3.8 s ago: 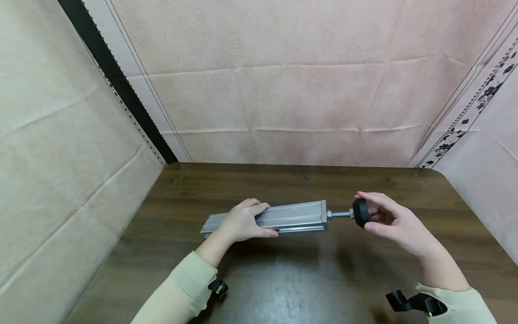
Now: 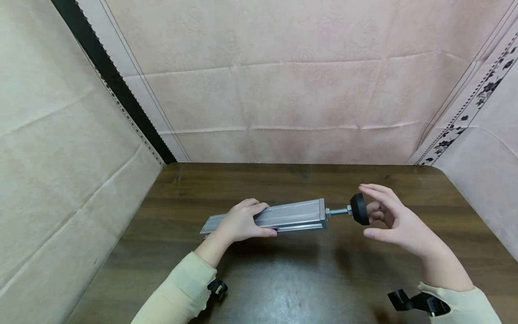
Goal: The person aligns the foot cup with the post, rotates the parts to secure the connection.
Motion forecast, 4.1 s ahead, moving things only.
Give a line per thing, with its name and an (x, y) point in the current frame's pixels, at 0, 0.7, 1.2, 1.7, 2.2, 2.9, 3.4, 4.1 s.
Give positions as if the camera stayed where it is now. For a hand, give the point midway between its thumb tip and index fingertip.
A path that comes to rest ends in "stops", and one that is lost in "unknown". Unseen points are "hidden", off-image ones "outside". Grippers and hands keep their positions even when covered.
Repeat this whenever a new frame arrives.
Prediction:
silver aluminum post: (266, 218) (267, 221) (265, 219) (267, 221) (267, 222) (264, 222) (263, 225) (262, 230)
black foot cup with threaded stem: (356, 209) (355, 214) (353, 209) (356, 215) (357, 216) (354, 218) (350, 224) (344, 235)
left hand: (270, 221) (271, 224) (270, 223) (271, 224) (271, 225) (270, 225) (270, 228) (271, 231)
right hand: (359, 209) (356, 213) (354, 208) (358, 218) (357, 216) (353, 214) (350, 222) (344, 232)

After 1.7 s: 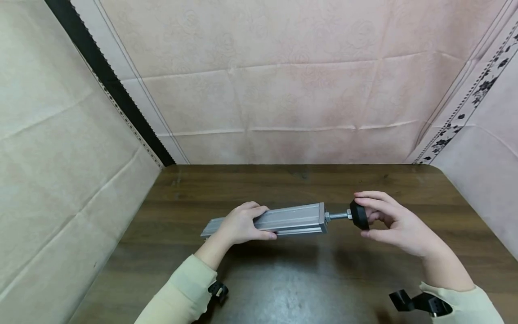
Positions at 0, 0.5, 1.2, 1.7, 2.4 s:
black foot cup with threaded stem: (355, 214) (356, 215) (354, 217) (349, 223) (343, 234)
right hand: (357, 218) (356, 215) (352, 214) (349, 222) (343, 232)

